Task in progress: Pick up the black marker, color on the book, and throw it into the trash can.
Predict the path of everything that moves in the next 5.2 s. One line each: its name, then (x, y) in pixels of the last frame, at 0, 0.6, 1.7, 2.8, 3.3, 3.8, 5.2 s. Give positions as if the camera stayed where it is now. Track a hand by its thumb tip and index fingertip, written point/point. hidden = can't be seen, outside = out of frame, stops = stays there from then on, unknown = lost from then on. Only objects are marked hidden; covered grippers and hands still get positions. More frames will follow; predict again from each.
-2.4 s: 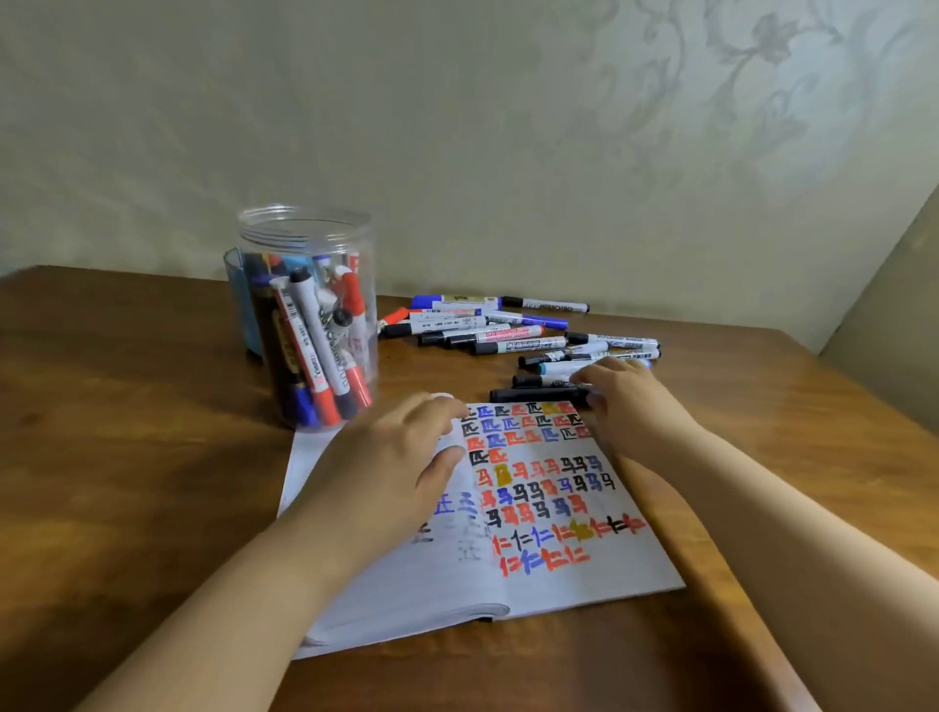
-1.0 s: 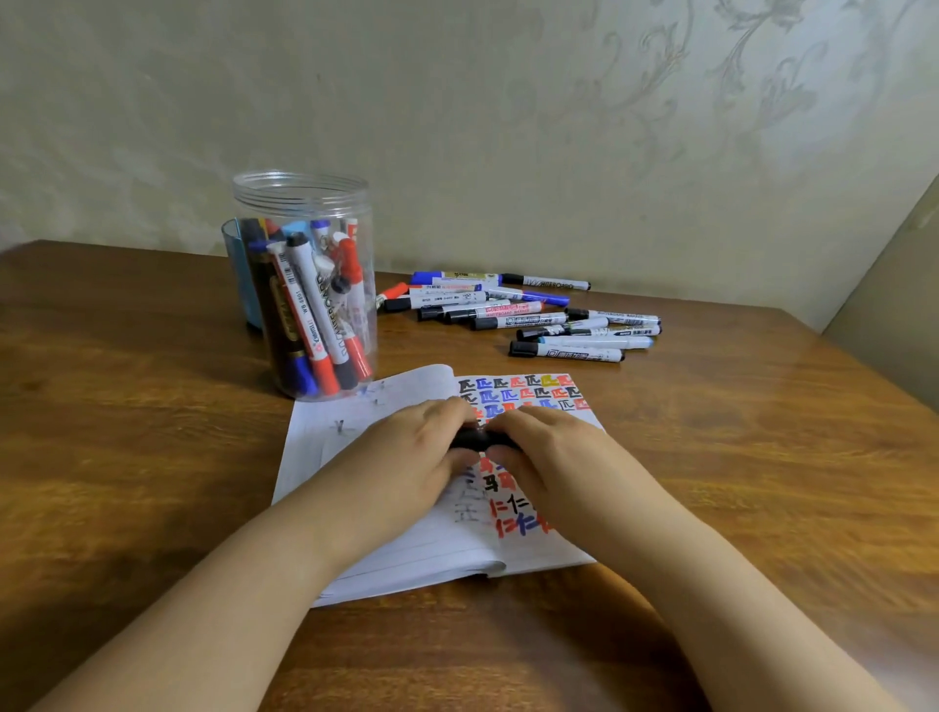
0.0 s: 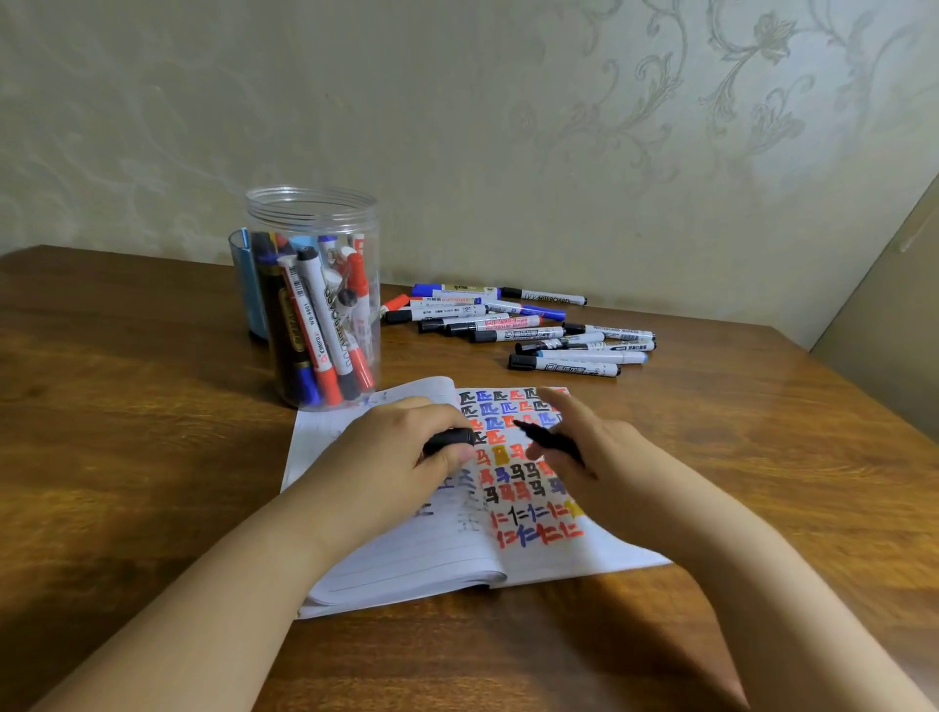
all-black marker: (569, 446) (705, 479) (675, 496) (601, 412) (571, 426) (570, 437) hidden
left hand: (477, 440)/(490, 419) (512, 468)/(519, 437) (515, 490)/(521, 469) (480, 430)/(491, 406) (506, 448)/(514, 423) (506, 460)/(522, 437) unknown
right hand: (532, 445)/(523, 374) (623, 450)/(620, 466) (586, 500)/(622, 518) (552, 387)/(558, 411) (524, 405)/(557, 435) (522, 412)/(553, 443) unknown

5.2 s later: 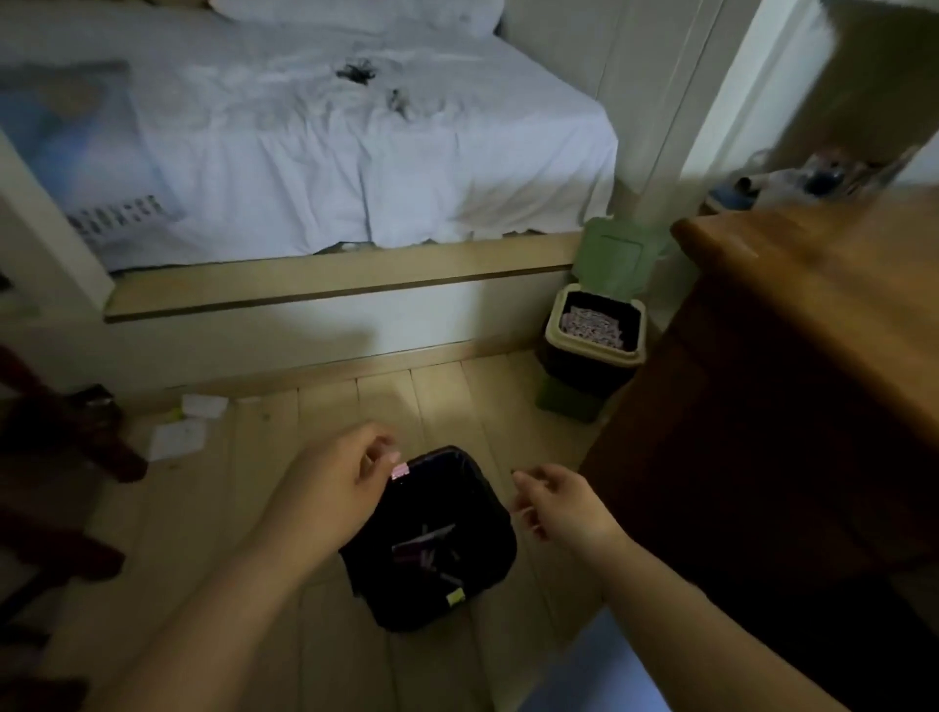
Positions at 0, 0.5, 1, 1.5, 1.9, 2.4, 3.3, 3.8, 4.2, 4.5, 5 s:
left hand: (396, 449)/(401, 441) (834, 432)/(838, 410) unknown
right hand: (513, 474)/(506, 477) outside unknown

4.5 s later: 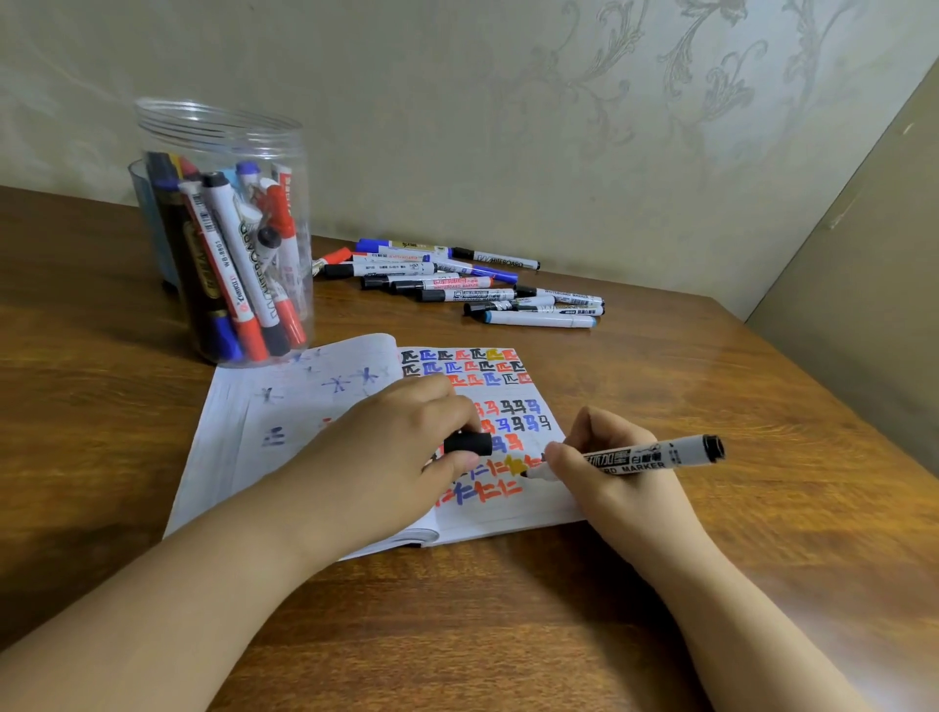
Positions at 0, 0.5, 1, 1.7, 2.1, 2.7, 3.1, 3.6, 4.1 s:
white whiteboard marker with black cap: (627, 460) (622, 465) (633, 463) (585, 327) (543, 374) (540, 389) (432, 346) hidden hidden
left hand: (488, 450)/(496, 433) (486, 451)/(495, 430) (482, 449)/(490, 430) (445, 383)/(464, 361) (448, 391)/(473, 365) (470, 407)/(475, 397) (352, 361)/(370, 328) unknown
right hand: (543, 445)/(576, 471) (545, 450)/(579, 478) (559, 449)/(591, 476) (510, 313)/(526, 334) (511, 351)/(536, 380) (483, 366)/(526, 396) (501, 298)/(446, 325) unknown

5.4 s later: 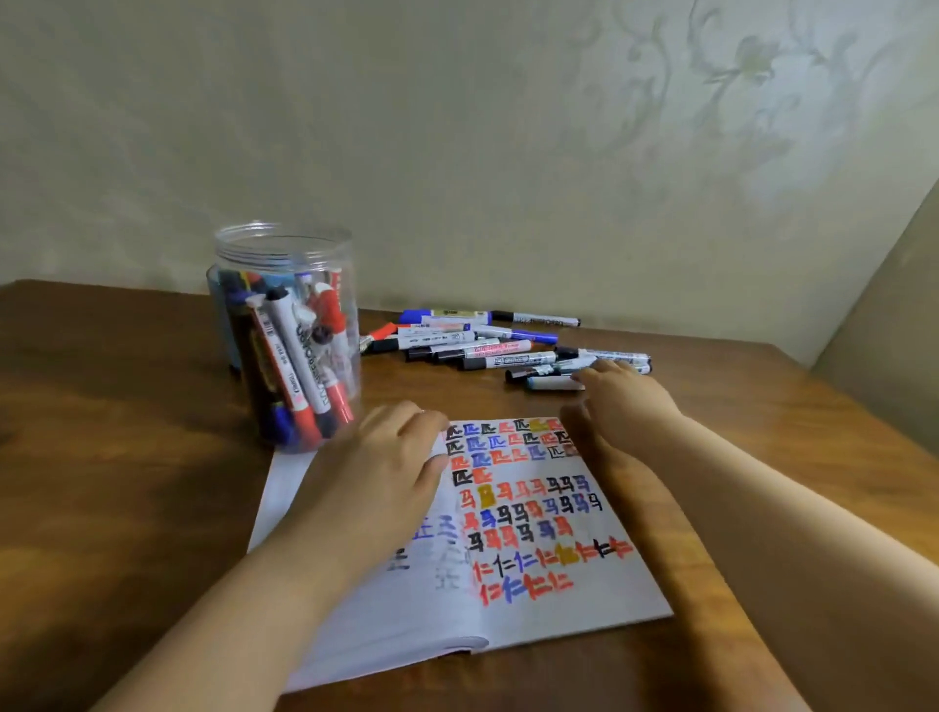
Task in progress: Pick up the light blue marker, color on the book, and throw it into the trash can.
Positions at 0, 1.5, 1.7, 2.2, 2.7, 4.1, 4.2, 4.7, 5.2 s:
white marker with light blue ends: (578, 382) (524, 526) (528, 532) (571, 482) (681, 515) (691, 530) (696, 530) (665, 446) (612, 460)
left hand: (440, 459)/(441, 438) (510, 510)/(505, 523) (521, 520)/(515, 539) (491, 469)/(482, 467) (510, 510)/(522, 477) (520, 530)/(529, 505) (519, 530)/(528, 505) (506, 483)/(505, 466) (504, 483)/(507, 475)
right hand: (588, 399)/(573, 372) (493, 536)/(499, 534) (494, 540)/(492, 526) (564, 476)/(559, 424) (596, 525)/(592, 519) (588, 544)/(616, 567) (591, 537)/(622, 562) (565, 439)/(569, 460) (554, 435)/(581, 469)

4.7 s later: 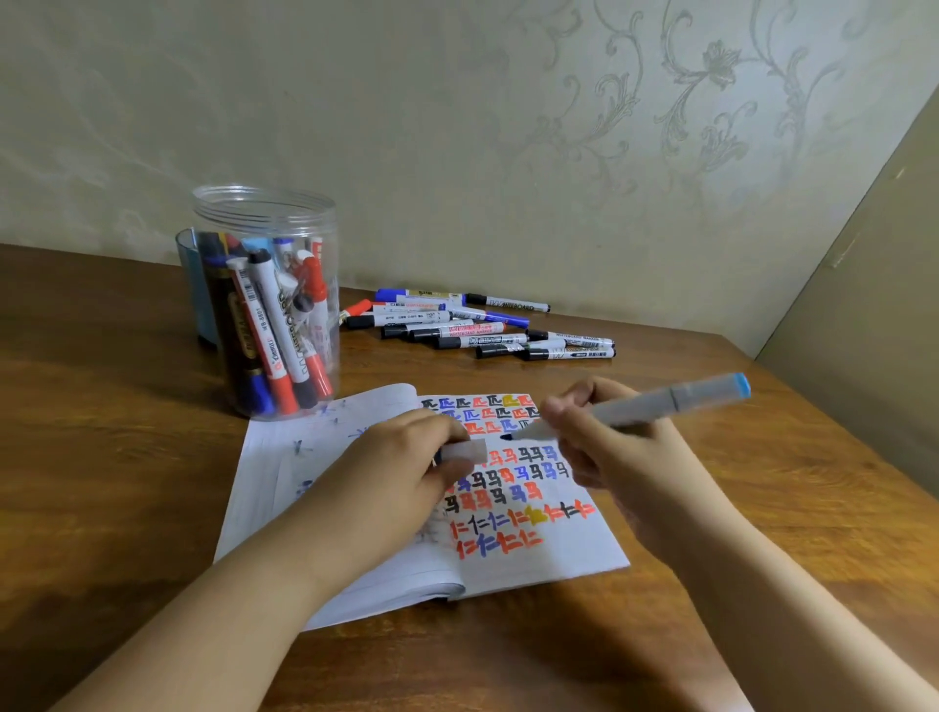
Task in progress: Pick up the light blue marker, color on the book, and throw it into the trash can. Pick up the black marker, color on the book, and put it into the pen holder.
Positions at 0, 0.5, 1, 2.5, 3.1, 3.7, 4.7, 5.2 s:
white marker with light blue ends: (631, 410) (581, 426) (580, 448) hidden hidden hidden hidden hidden
white marker with black cap: (569, 352) (569, 352) (569, 352) (569, 352) (569, 352) (569, 352) (570, 361) (538, 405)
left hand: (485, 445)/(483, 431) (483, 444)/(486, 438) (493, 488)/(490, 480) unknown
right hand: (543, 400)/(545, 422) (530, 402)/(554, 432) (507, 426)/(554, 455) unknown

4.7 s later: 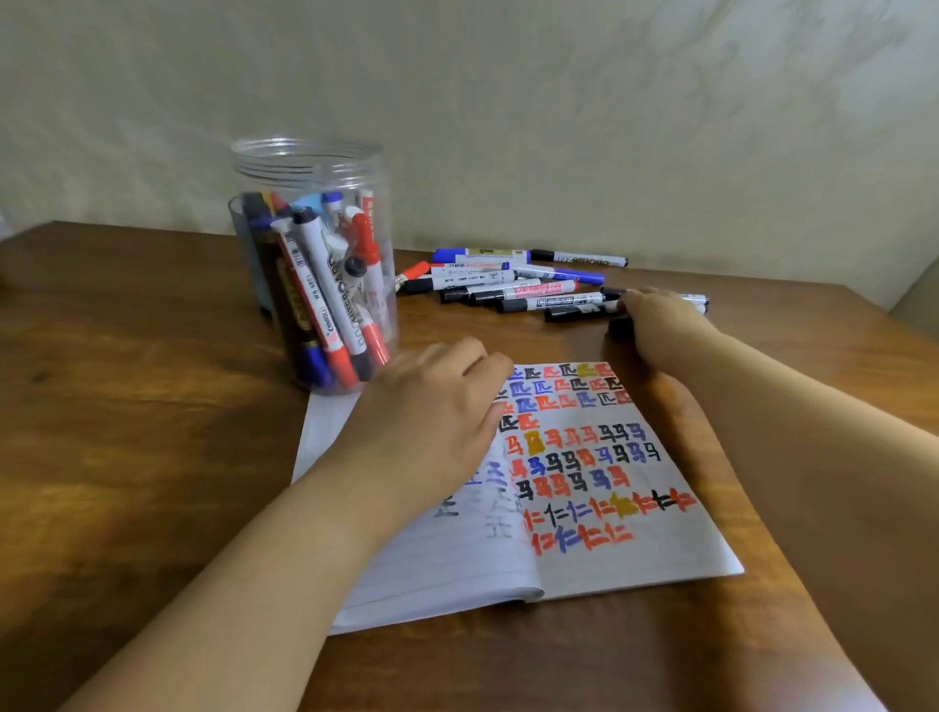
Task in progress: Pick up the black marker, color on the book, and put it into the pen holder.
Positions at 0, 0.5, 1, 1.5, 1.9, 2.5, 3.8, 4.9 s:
white marker with black cap: (656, 323) (630, 379) (629, 460) (624, 486) (616, 480) (614, 489) (741, 455) (768, 485)
left hand: (498, 400)/(494, 387) (523, 411)/(512, 373) (548, 444)/(552, 440) (543, 460)/(557, 473) (545, 451)/(546, 458) (536, 455)/(537, 474) (559, 445)/(556, 433) (588, 494)/(585, 470)
right hand: (640, 325)/(626, 310) (567, 385)/(550, 365) (567, 505)/(550, 463) (541, 489)/(545, 478) (535, 486)/(537, 467) (514, 473)/(504, 439) (661, 473)/(624, 440) (645, 484)/(691, 511)

